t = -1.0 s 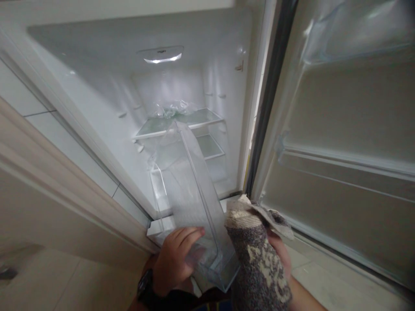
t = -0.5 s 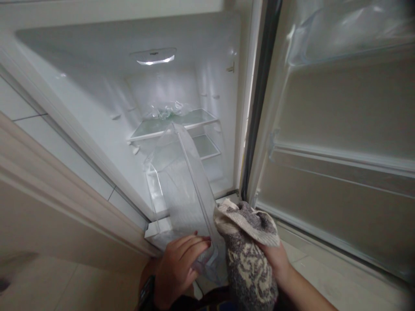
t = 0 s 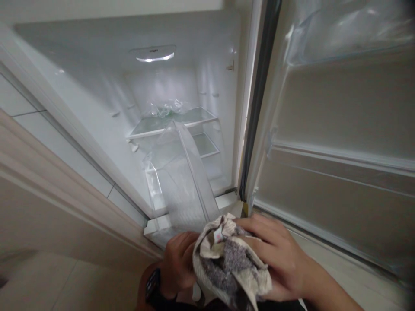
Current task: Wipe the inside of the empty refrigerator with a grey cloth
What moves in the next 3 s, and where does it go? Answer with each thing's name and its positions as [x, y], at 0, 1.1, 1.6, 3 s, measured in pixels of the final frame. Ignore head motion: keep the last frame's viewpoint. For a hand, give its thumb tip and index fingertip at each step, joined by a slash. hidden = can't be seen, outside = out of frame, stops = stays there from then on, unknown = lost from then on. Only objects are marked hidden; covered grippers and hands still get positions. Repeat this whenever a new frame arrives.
grey patterned cloth: [230, 263] [234, 255] [200, 210] [172, 242]
clear plastic fridge drawer: [184, 190] [183, 199] [182, 218] [173, 216]
left hand: [205, 258]/[210, 240] [200, 265]/[205, 248] [196, 281]/[196, 260] [175, 282]/[177, 266]
right hand: [243, 290]/[229, 245] [241, 258]/[225, 236] [208, 205]/[191, 194] [181, 242]/[165, 228]

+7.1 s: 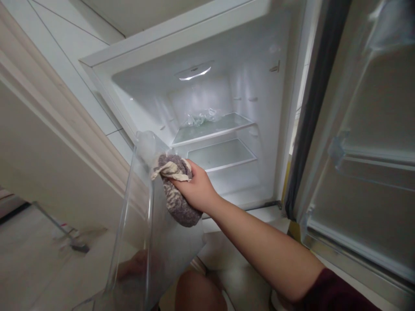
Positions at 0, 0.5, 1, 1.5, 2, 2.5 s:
grey patterned cloth: [178, 190] [242, 269] [287, 251] [280, 214] [297, 257] [282, 247]
clear plastic fridge drawer: hidden hidden [217, 228] [227, 228] [233, 259] [228, 246]
right hand: [170, 177]/[171, 165] [227, 253]/[224, 251] [278, 226]/[271, 214] [260, 190]/[261, 182] [274, 225]/[274, 216] [266, 222]/[268, 216]

